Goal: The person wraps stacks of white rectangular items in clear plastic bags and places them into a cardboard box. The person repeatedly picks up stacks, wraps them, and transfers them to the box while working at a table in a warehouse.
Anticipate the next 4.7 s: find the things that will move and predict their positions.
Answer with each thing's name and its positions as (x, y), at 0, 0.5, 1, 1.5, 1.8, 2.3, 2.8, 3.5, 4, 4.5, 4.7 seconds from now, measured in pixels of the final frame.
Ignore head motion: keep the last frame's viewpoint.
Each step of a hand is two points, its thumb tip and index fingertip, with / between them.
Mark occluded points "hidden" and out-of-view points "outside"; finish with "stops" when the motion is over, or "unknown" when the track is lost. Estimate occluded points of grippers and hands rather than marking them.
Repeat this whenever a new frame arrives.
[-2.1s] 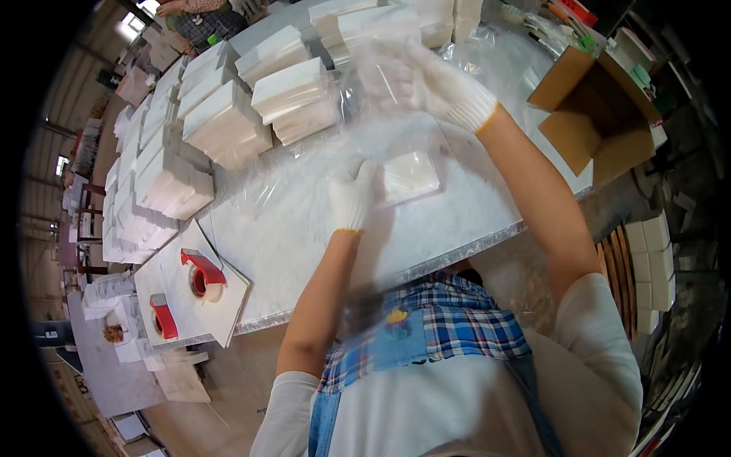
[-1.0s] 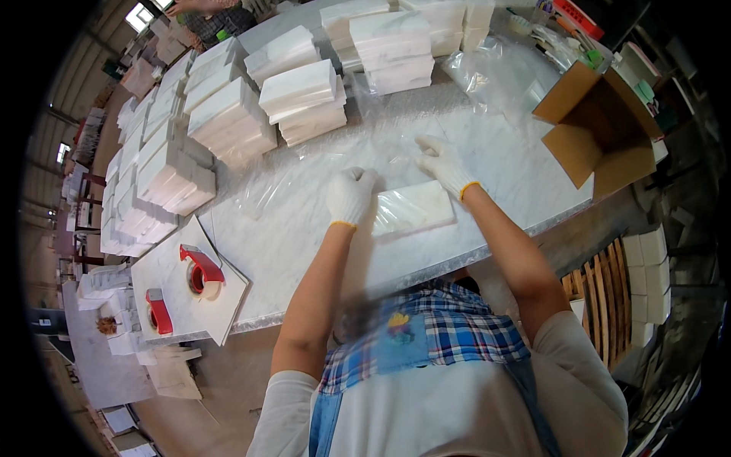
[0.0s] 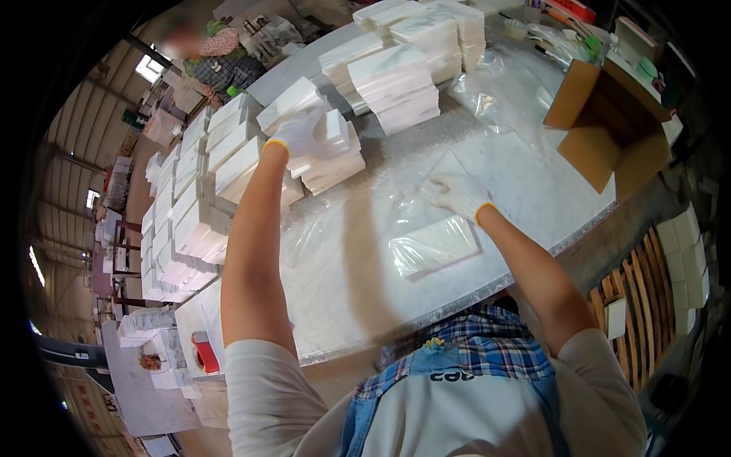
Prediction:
clear plastic sheet: (423, 217) (424, 219) (426, 192) (413, 196) (411, 171) (434, 253) (443, 264) (441, 265) (441, 267) (444, 264) (454, 272)
white marble tile: (322, 130) (378, 188) (446, 235) (435, 242) (435, 242) (435, 242) (435, 242) (435, 242) (435, 242) (435, 242) hidden
white marble tile: hidden (314, 141) (314, 141) (314, 141) (314, 141) (314, 141) (314, 141) (314, 141) (321, 138) (379, 181) (436, 228)
left hand: (327, 153)/(325, 105) (379, 208)/(370, 172) (460, 263)/(435, 207) (402, 202)/(381, 189) (385, 153)/(383, 150) (426, 289)/(430, 278) (441, 325)/(442, 319) (328, 170)/(317, 144) (324, 161)/(318, 119) (391, 207)/(368, 176) (444, 251)/(422, 216)
right hand: (435, 202)/(434, 177) (433, 198)/(430, 175) (431, 193)/(427, 179) (423, 184)/(418, 161) (424, 149)/(426, 124) (488, 254)/(471, 215) (479, 285)/(453, 276) (485, 310)/(483, 310) stops

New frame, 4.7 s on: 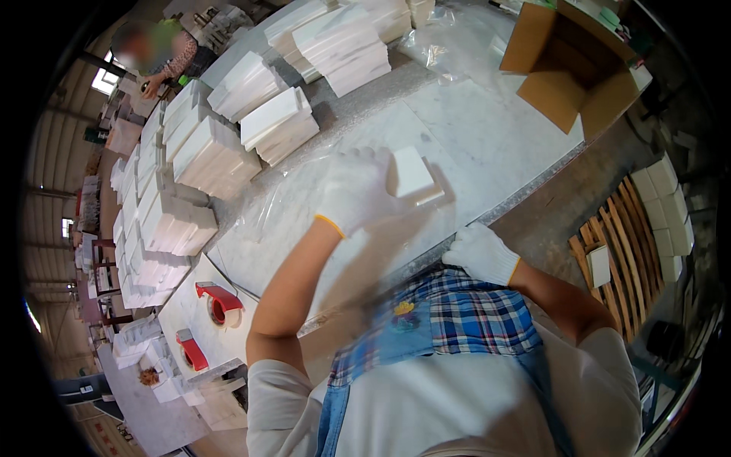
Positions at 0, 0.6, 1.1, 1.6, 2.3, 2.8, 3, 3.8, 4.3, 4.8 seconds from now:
clear plastic sheet: (423, 224) (425, 223) (411, 231) (414, 223) (380, 168) (387, 171) (395, 173) (390, 172) (394, 140) (394, 141)
white marble tile: (271, 115) (271, 115) (271, 115) (271, 115) (271, 115) (271, 115) (271, 115) (283, 110) (405, 173) (407, 178)
left hand: (407, 200)/(380, 166) (417, 207)/(395, 166) (349, 237)/(358, 207) (389, 213)/(388, 197) (342, 139)/(348, 141) (348, 156)/(337, 170) (320, 135)/(301, 116) (298, 127)/(278, 101) (411, 205)/(390, 158) (419, 208)/(391, 151)
right hand: (457, 261)/(459, 262) (457, 260)/(455, 262) (469, 231)/(442, 222) (444, 246)/(441, 209) (398, 137)/(396, 134) (402, 142)/(404, 146) (405, 142)/(406, 145) (403, 143)/(406, 147) (399, 128)/(399, 134) (391, 125)/(411, 143)

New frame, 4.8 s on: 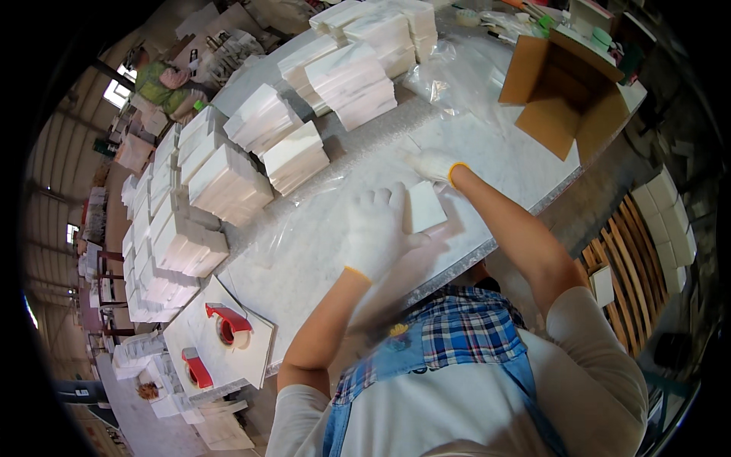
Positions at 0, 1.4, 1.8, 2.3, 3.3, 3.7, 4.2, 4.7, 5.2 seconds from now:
clear plastic sheet: (400, 174) (394, 222) (405, 223) (408, 216) (414, 215) (422, 209) (423, 208) (419, 206) (417, 214)
white marble tile: (412, 210) (390, 220) (400, 216) (401, 208) (406, 213) (408, 207) (411, 205) (410, 202) (407, 215)
left hand: (423, 238)/(397, 185) (365, 245)/(354, 225) (400, 250)/(388, 201) (390, 236)/(387, 202) (394, 239)/(392, 202) (380, 229)/(388, 201) (381, 229)/(389, 202) (396, 235)/(388, 200) (404, 247)/(396, 203)
right hand: (398, 159)/(417, 175) (447, 237)/(435, 233) (452, 239)/(437, 233) (446, 224)/(443, 211) (443, 225)/(434, 216) (464, 198)/(464, 184) (453, 203)/(453, 188) (454, 206)/(439, 192) (472, 197)/(455, 172)

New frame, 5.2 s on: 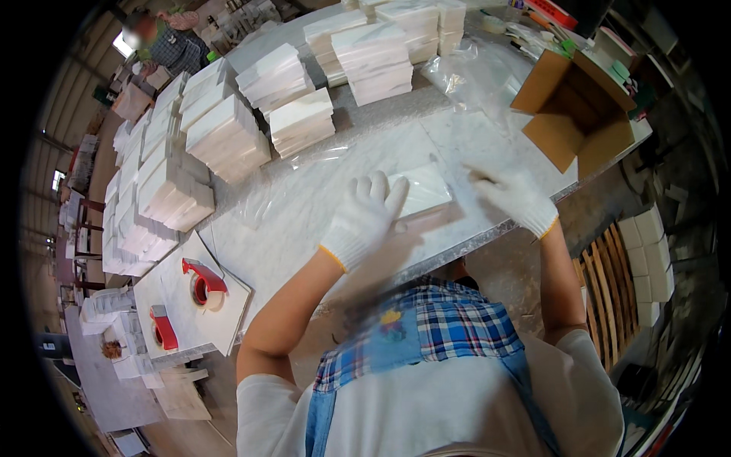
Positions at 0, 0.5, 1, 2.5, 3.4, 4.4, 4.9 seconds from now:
stack of white marble tiles: (409, 198) (398, 199) (406, 211) (412, 195) (303, 216) (385, 228) (434, 222)
clear plastic sheet: (418, 194) (400, 199) (401, 181) (409, 175) (247, 207) (401, 215) (461, 209)
left hand: (399, 225)/(399, 179) (377, 192)/(369, 196) (391, 233)/(359, 205) (433, 234)/(414, 169) (363, 246)/(325, 199) (348, 250)/(358, 232) (380, 235)/(393, 221)
right hand: (475, 186)/(462, 160) (417, 172)/(434, 163) (433, 220)/(437, 177) (437, 238)/(442, 166) (347, 254)/(320, 180) (357, 221)/(374, 203) (619, 126)/(641, 113)

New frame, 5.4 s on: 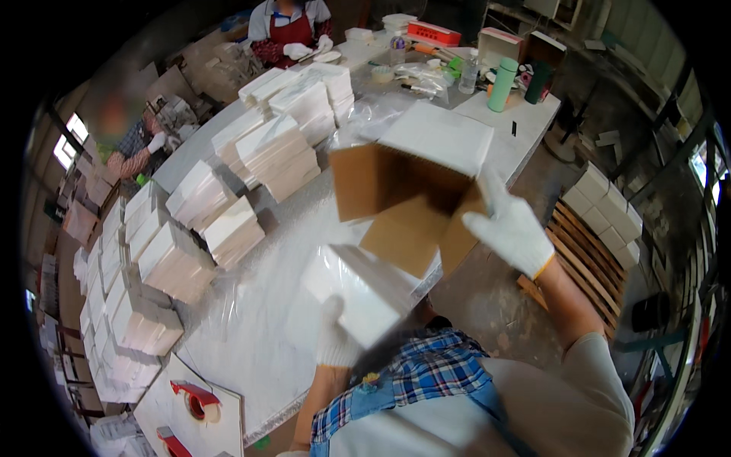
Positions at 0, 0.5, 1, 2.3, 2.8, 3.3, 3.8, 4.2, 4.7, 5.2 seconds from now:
stack of white marble tiles: (355, 295) (365, 260) (392, 227) hidden (428, 181) (424, 177) stops
clear plastic sheet: (355, 295) (365, 260) (392, 227) hidden (428, 181) (424, 177) stops
open cardboard box: (417, 183) (390, 190) (393, 195) (386, 187) (433, 167) (427, 174) stops
clear plastic sheet: (228, 308) (228, 308) (228, 308) (228, 308) (228, 308) (228, 308) (228, 308) (228, 308) (223, 297) (219, 285)
left hand: (336, 299)/(346, 279) (349, 259)/(361, 244) (383, 213)/(394, 210) (409, 172)/(417, 182) (444, 178)/(451, 191) (381, 287)/(392, 282) (273, 309)/(248, 301) (275, 306)/(252, 304) (224, 304)/(201, 311) (211, 302)/(208, 307)
right hand: (469, 213)/(486, 171) (436, 131)/(439, 115) (427, 133)/(436, 131) (427, 136)/(438, 129) (460, 110)/(467, 101) (429, 272)/(392, 224) (422, 261)/(394, 226) (478, 211)/(454, 179) (471, 224)/(447, 195) (410, 250)/(375, 219)

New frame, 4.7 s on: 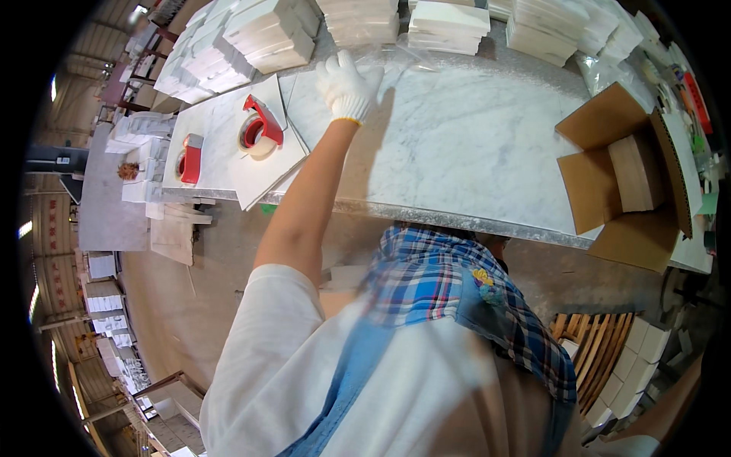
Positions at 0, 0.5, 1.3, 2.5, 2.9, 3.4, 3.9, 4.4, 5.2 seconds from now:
clear plastic sheet: (383, 64) (385, 55) (359, 74) (483, 151) (481, 149) (485, 149) (483, 139) (480, 156) (483, 135)
left hand: (380, 69)/(348, 57) (364, 60)/(356, 62) (313, 67)/(317, 78) (508, 128)/(502, 124) (511, 161)/(510, 148) (512, 162)/(512, 151) (511, 178)/(511, 162) (467, 243)/(471, 220) (441, 39)/(453, 9)
right hand: (670, 259)/(682, 219) (659, 220)/(671, 167) (408, 88)/(410, 83) (492, 272)/(489, 264) (491, 254)/(493, 253) (489, 237)/(482, 219) (522, 178)/(527, 157) (491, 144)/(498, 120) (489, 144)/(499, 121)

